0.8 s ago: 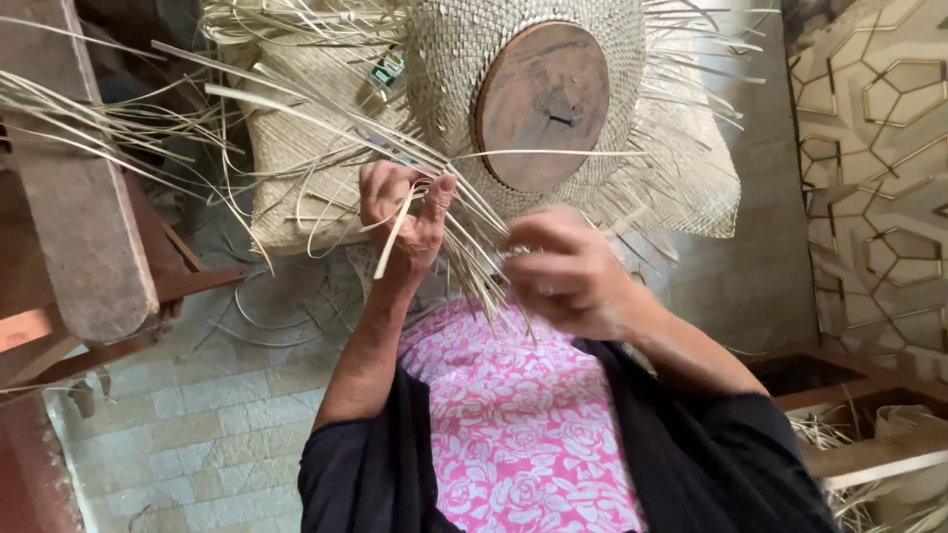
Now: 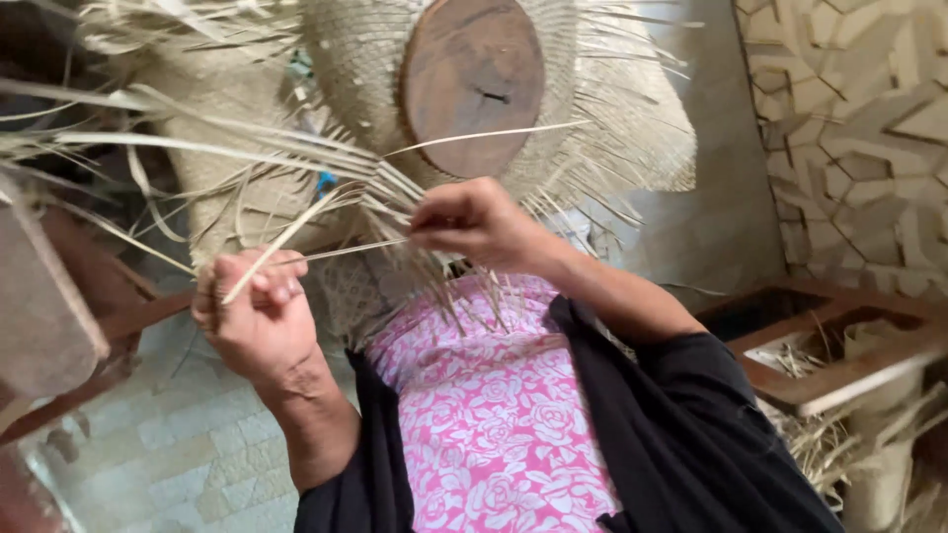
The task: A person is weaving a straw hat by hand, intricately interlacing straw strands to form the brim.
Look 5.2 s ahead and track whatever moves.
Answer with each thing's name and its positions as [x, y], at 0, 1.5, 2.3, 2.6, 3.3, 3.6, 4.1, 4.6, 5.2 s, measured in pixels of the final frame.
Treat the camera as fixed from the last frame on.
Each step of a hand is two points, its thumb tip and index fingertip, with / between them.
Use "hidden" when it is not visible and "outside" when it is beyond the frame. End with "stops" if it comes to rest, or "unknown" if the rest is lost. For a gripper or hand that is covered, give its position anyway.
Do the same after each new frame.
thin straw strand: [353, 250] [298, 254] [393, 264] [407, 261] [412, 283] [385, 276] [582, 372] [441, 354] [478, 309]
left hand: [225, 258]/[264, 296] [205, 396]/[251, 340] [376, 274]/[383, 266] [383, 275]/[395, 266] [404, 279]/[409, 275] [309, 245]/[313, 245] [143, 292]/[138, 262] [434, 395]/[434, 383] [467, 380]/[465, 310]
right hand: [408, 240]/[405, 237] [461, 218]/[461, 226] [459, 182]/[446, 197] [428, 238]/[426, 260] [418, 286]/[429, 296] [462, 302]/[477, 316] [615, 360]/[649, 363] [453, 419]/[395, 333] [501, 328]/[495, 318]

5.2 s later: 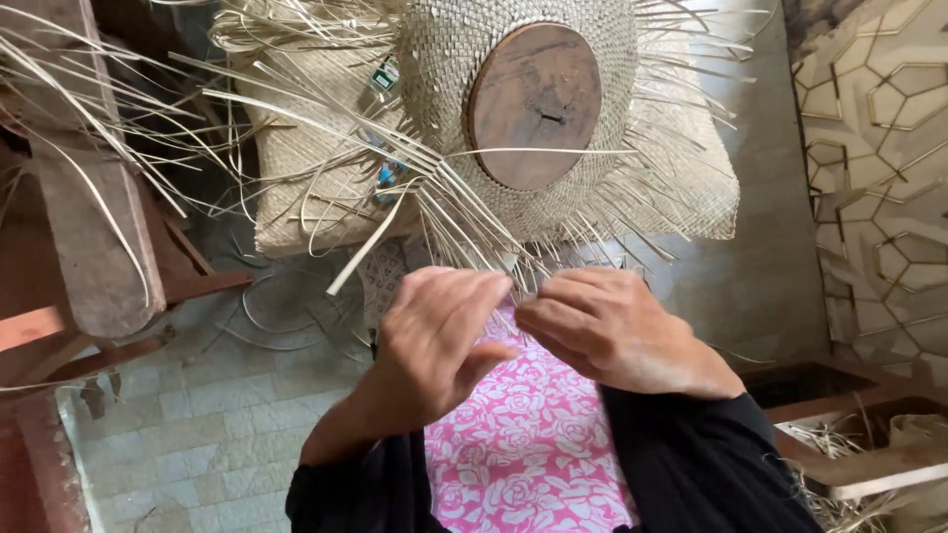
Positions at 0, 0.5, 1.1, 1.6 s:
thin straw strand: [512, 301] [534, 250] [439, 261] [384, 271]
left hand: [495, 357]/[502, 297] [399, 340]/[394, 364] [388, 277]/[392, 298] [252, 273]/[264, 300]
right hand: [530, 326]/[526, 315] [705, 155]/[696, 167] [490, 249]/[501, 263] [504, 275]/[511, 285]

